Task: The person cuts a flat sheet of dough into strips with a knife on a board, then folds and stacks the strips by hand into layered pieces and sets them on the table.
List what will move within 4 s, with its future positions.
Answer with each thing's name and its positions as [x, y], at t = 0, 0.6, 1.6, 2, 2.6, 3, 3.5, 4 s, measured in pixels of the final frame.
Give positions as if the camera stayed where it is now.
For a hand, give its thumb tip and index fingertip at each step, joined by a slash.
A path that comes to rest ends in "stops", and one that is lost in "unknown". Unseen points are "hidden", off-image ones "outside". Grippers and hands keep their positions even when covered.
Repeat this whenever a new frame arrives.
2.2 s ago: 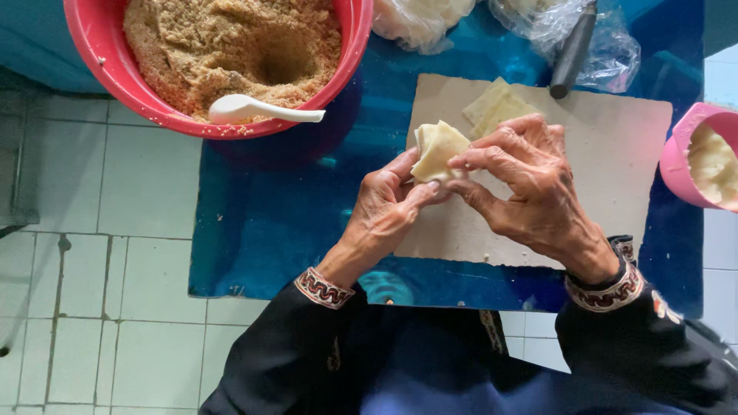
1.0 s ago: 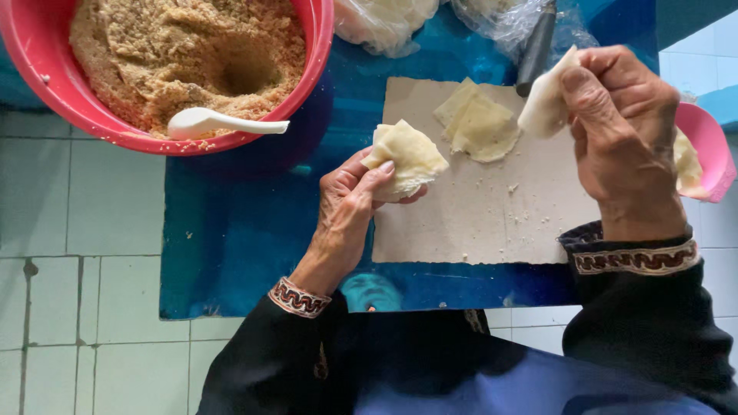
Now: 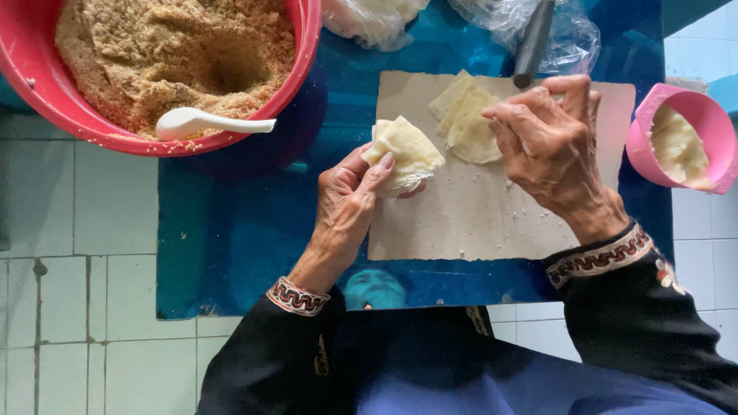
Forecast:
stack of folded dough sheets: [404, 154] [410, 155] [417, 164] [420, 172] [418, 170] stops
thin pale dough sheet: hidden hidden [428, 157] [447, 145] [533, 76] [477, 129] [480, 135] [480, 143]
left hand: [390, 157]/[403, 138] [404, 171]/[412, 142] [411, 171]/[414, 146] [412, 172]/[414, 150] [408, 169]/[413, 149] stops
right hand: [490, 128]/[492, 119] [476, 121]/[475, 104] [421, 194]/[433, 160] [467, 148]/[460, 140] [553, 75]/[556, 64] [491, 142]/[501, 141] [496, 161]/[493, 148] [496, 119]/[498, 117]

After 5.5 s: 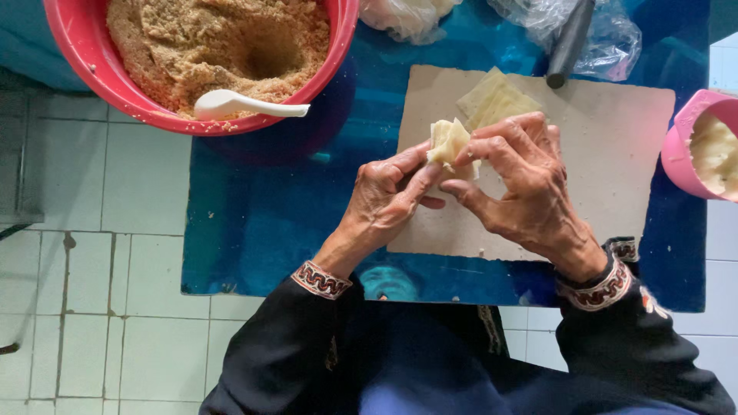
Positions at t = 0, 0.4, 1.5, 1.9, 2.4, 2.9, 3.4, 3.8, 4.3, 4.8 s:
stack of folded dough sheets: [451, 151] [451, 160] [447, 157] [449, 146] [447, 151] [448, 156] [448, 159] [454, 169] [453, 162] [454, 161]
thin pale dough sheet: [457, 145] [492, 142] [524, 137] [517, 118] [517, 118] [517, 118] [517, 118] [517, 118] hidden hidden
thin pale dough sheet: hidden hidden hidden hidden [453, 159] [453, 155] [458, 155] [551, 117] [521, 144] [516, 160]
left hand: [440, 169]/[445, 135] [438, 168]/[446, 141] [433, 164]/[443, 137] [439, 174]/[445, 129] [448, 183]/[445, 130] [449, 169]/[447, 134] [456, 180]/[450, 135] [445, 178]/[451, 137] stops
right hand: [454, 185]/[469, 162] [508, 141]/[507, 134] [515, 160]/[525, 153] [456, 185]/[463, 164] [469, 164]/[465, 155] [469, 174]/[467, 161] [482, 160]/[476, 157] [606, 99]/[581, 100] [531, 158]/[540, 156] [532, 137]/[531, 128]

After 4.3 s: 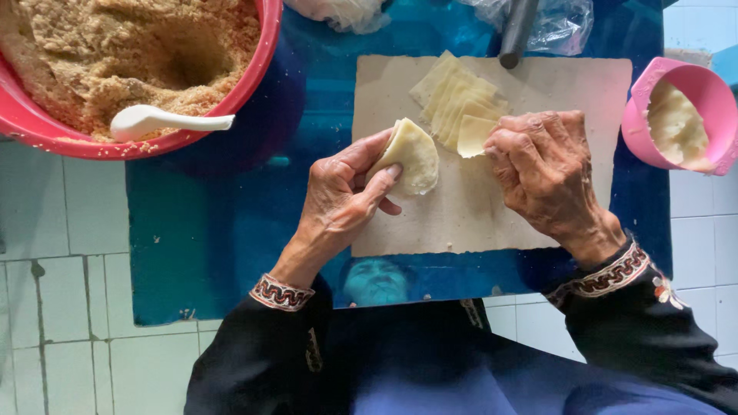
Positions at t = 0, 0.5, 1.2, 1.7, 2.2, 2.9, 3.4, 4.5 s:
stack of folded dough sheets: [408, 158] [409, 157] [409, 156] [407, 142] [410, 148] [410, 147] [417, 160] [419, 159]
thin pale dough sheet: [477, 133] [475, 148] [472, 144] hidden hidden hidden hidden hidden
thin pale dough sheet: hidden hidden hidden [413, 143] [416, 152] [415, 147] [443, 139] [474, 143]
right hand: [489, 146]/[496, 144] [489, 123]/[487, 114] [493, 118]/[497, 116] [414, 174]/[421, 154] [429, 169]/[431, 159] [416, 164]/[425, 157] [461, 131]/[453, 124] [484, 150]/[486, 139]

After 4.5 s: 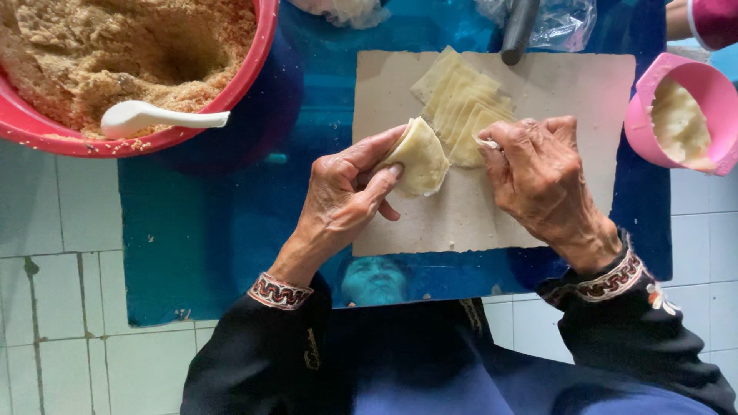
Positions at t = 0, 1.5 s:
stack of folded dough sheets: [419, 157] [406, 143]
left hand: [398, 171]/[407, 127] [399, 178]/[401, 111]
right hand: [485, 148]/[487, 137] [421, 171]/[423, 152]

